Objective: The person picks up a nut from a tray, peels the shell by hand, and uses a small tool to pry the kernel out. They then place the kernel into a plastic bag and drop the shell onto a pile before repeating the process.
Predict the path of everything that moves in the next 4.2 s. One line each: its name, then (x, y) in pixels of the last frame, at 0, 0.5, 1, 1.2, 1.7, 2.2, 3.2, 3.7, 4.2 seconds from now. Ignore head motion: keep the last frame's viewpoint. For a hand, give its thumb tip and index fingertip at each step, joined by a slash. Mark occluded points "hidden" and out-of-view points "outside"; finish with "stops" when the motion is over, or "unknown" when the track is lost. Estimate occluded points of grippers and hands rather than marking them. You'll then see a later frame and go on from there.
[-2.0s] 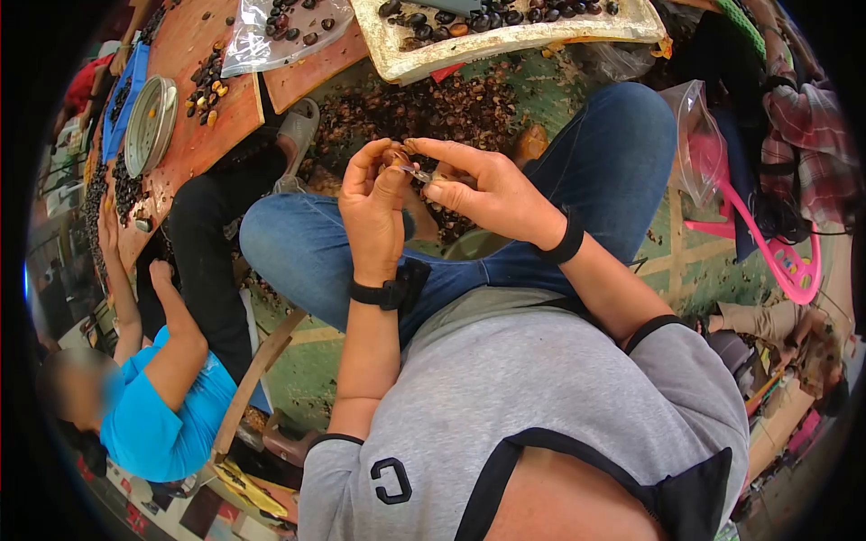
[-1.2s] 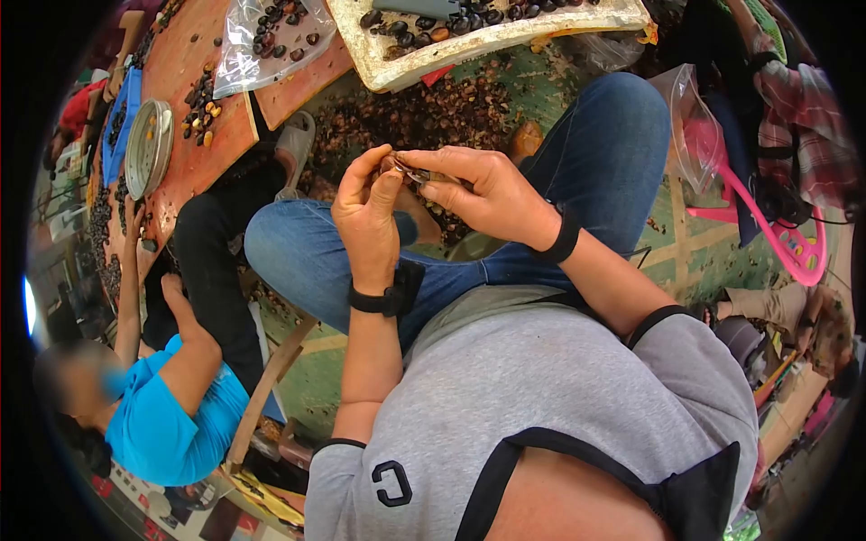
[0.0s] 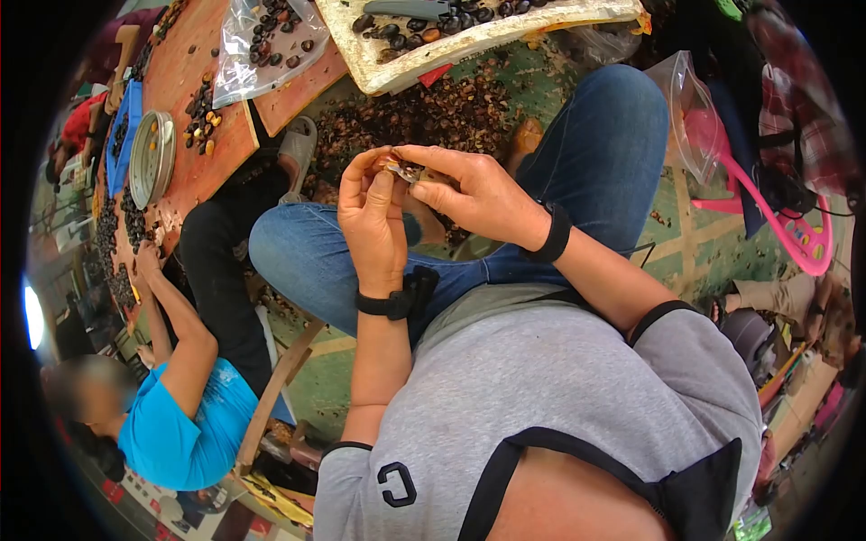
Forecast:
small metal peeling knife: (409, 174) (413, 175) (414, 171) (414, 169) (410, 163) (412, 178) (413, 177) (413, 172) (450, 106)
left hand: (381, 173)/(374, 150) (384, 175)/(379, 149) (391, 174)/(382, 151) (392, 173)/(381, 150) (386, 171)/(372, 154) (389, 175)/(368, 160) (380, 177)/(371, 159) (384, 173)/(376, 154) (396, 180)/(391, 157)
right hand: (417, 189)/(402, 150) (426, 190)/(404, 152) (421, 186)/(404, 153) (419, 179)/(402, 154) (423, 178)/(403, 152) (419, 194)/(401, 165) (421, 195)/(399, 154) (419, 186)/(400, 156) (453, 120)/(445, 98)

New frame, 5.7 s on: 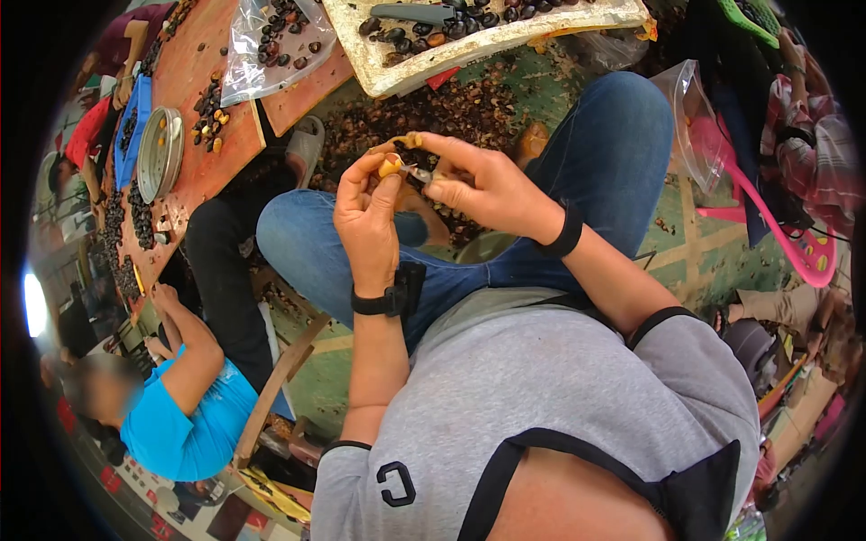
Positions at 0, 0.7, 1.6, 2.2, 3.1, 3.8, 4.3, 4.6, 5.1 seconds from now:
small metal peeling knife: (421, 174) (421, 172) (421, 159) (439, 130) (419, 165) (411, 168) (419, 156) (440, 125) (427, 159)
dark nut with yellow kernel: (390, 166) (397, 170) (396, 161) (404, 159) (400, 162) (393, 162) (393, 164) (276, 212) hidden
left hand: (389, 174)/(380, 152) (396, 178)/(387, 156) (394, 168)/(391, 143) (399, 163)/(395, 137) (404, 167)/(394, 147) (391, 171)/(384, 153) (396, 170)/(379, 155) (264, 224)/(264, 201) (294, 259)/(293, 255)
right hand: (432, 191)/(420, 138) (428, 189)/(410, 158) (426, 174)/(414, 143) (450, 146)/(442, 117) (428, 177)/(414, 147) (423, 182)/(409, 144) (422, 164)/(408, 139) (457, 133)/(442, 112) (432, 164)/(424, 147)

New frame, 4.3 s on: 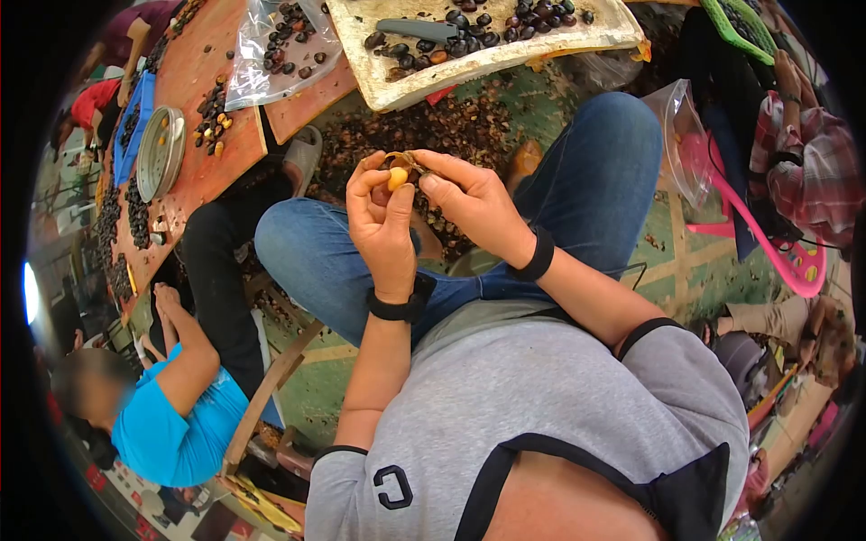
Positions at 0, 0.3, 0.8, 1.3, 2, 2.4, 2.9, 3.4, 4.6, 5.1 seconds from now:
small metal peeling knife: (421, 170) (442, 141) (427, 173) (423, 180) (440, 171) (435, 172) (433, 179) (434, 179) (425, 197) (423, 203)
dark nut with yellow kernel: (396, 177) (282, 217) hidden hidden hidden hidden hidden hidden hidden hidden
left hand: (399, 183)/(383, 167) (270, 228)/(270, 206) (290, 266)/(289, 263) (163, 116)/(173, 104) (284, 8)/outside (303, 15)/(301, 13) (248, 36)/(253, 27) (288, 17)/(292, 14) (286, 79)/(288, 72) (274, 53)/(266, 47)
right hand: (424, 178)/(411, 153) (458, 149)/(444, 129) (432, 178)/(424, 162) (431, 188)/(416, 175) (434, 185)/(440, 171) (426, 182)/(429, 168) (428, 188)/(423, 178) (424, 186)/(427, 182) (417, 204)/(421, 197) (414, 211)/(416, 205)

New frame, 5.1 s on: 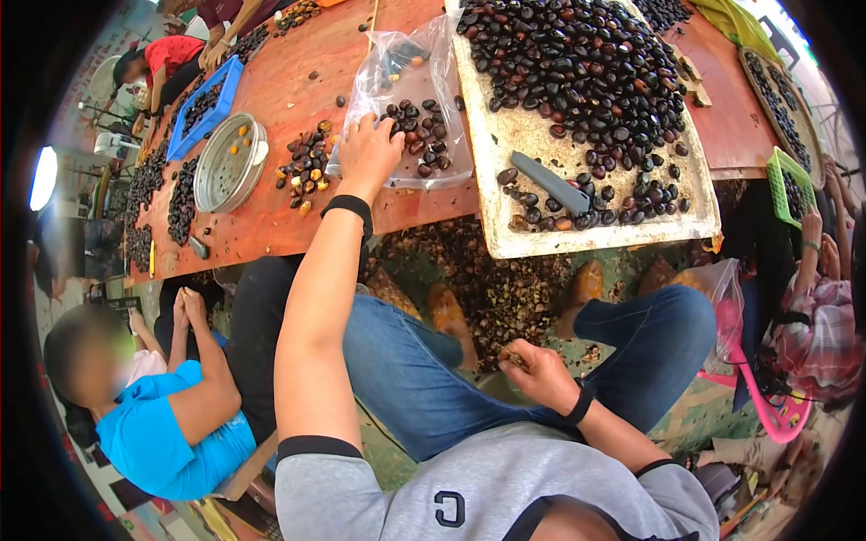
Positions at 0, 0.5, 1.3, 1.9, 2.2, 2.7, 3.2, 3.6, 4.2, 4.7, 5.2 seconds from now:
small metal peeling knife: (513, 358) (515, 361) (545, 357) (522, 362) (525, 371) (520, 377) (525, 375) (526, 378) (525, 398) (527, 381) (524, 387)
dark nut with yellow kernel: hidden hidden (450, 130) (504, 340) (510, 353) (507, 358) (509, 365) (514, 374) (511, 385) (514, 380) (509, 375)
left hand: (397, 134)/(390, 122) (398, 132)/(396, 127) (441, 134)/(448, 118) (497, 349)/(501, 320) (503, 361)/(510, 336) (499, 366)/(508, 339) (501, 370)/(510, 345) (504, 370)/(521, 352) (495, 377)/(511, 370) (501, 376)/(514, 368) (498, 378)/(510, 362)
right hand: (504, 364)/(505, 357) (506, 367)/(507, 359) (534, 361)/(535, 354) (531, 380)/(525, 336) (532, 384)/(524, 344) (527, 390)/(518, 352) (531, 387)/(522, 353) (529, 392)/(523, 366) (532, 409)/(520, 368) (530, 392)/(518, 365) (532, 400)/(520, 364)

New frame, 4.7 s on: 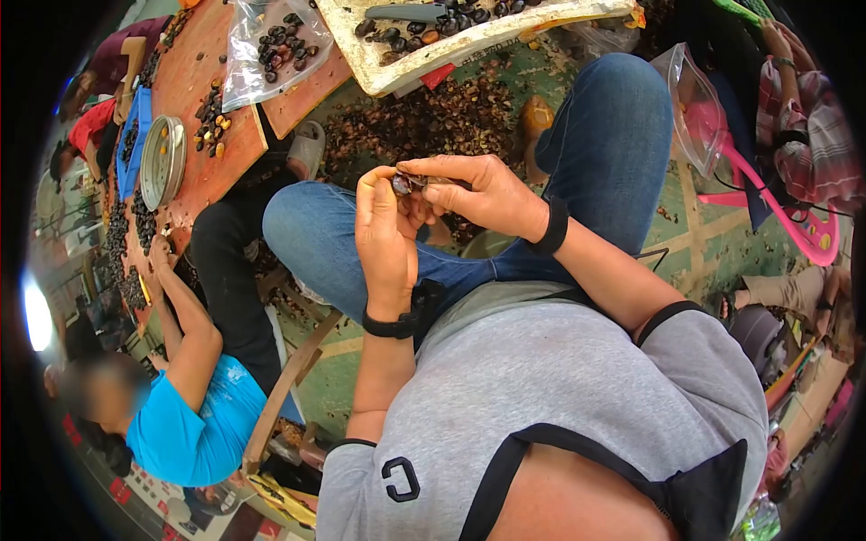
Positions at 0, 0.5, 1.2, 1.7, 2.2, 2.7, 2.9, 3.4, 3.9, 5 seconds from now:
small metal peeling knife: (421, 183) (419, 190) (412, 185) (410, 168) (407, 172) (418, 168) (411, 170) (412, 183) (418, 166) (423, 178)
dark nut with yellow kernel: (402, 184) (395, 181) (392, 178) (380, 183) (387, 176) (375, 173) (372, 177) (392, 169) (404, 172) (402, 169)
left hand: (380, 183)/(396, 171) (378, 186)/(392, 167) (389, 180)/(394, 165) (370, 185)/(380, 172) (378, 180)/(383, 160) (356, 179)/(368, 159) (360, 182)/(370, 169) (389, 180)/(386, 159) (403, 179)/(392, 158) (400, 176)/(390, 159)
right hand: (430, 194)/(403, 168) (433, 202)/(405, 166) (425, 199)/(402, 168) (422, 181)/(406, 150) (419, 178)/(403, 152) (428, 181)/(417, 153) (423, 187)/(408, 151) (424, 197)/(410, 161) (428, 183)/(414, 153) (429, 185)/(411, 154)

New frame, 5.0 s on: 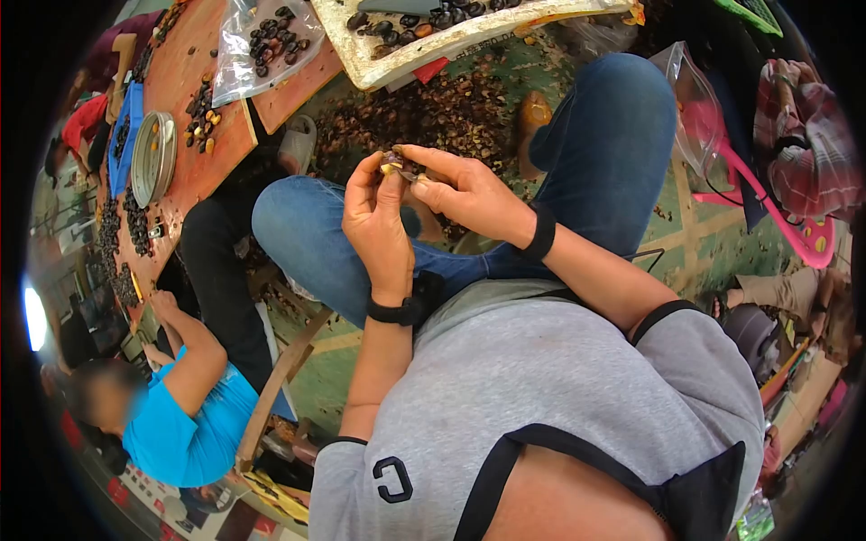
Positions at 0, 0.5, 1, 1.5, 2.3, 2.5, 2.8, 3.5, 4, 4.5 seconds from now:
small metal peeling knife: (413, 174) (405, 175) (397, 175) (425, 141) (398, 175) (399, 173) (422, 140) (396, 176) (397, 169) (395, 180)
dark nut with yellow kernel: (391, 165) (386, 169) (377, 169) (374, 171) (381, 172) (383, 172) (386, 177) (378, 172) (381, 172) (361, 172)
left hand: (390, 173)/(380, 155) (388, 176)/(377, 159) (376, 175)/(368, 160) (361, 174)/(364, 159) (375, 178)/(378, 159) (382, 178)/(379, 160) (382, 180)/(379, 161) (373, 180)/(370, 161) (376, 180)/(371, 163) (358, 182)/(352, 174)
right hand: (418, 182)/(400, 150) (411, 189)/(393, 161) (399, 184)/(387, 161) (431, 148)/(430, 132) (404, 188)/(388, 155) (402, 181)/(389, 155) (426, 142)/(419, 129) (404, 191)/(391, 162) (404, 175)/(391, 158) (406, 184)/(387, 149)

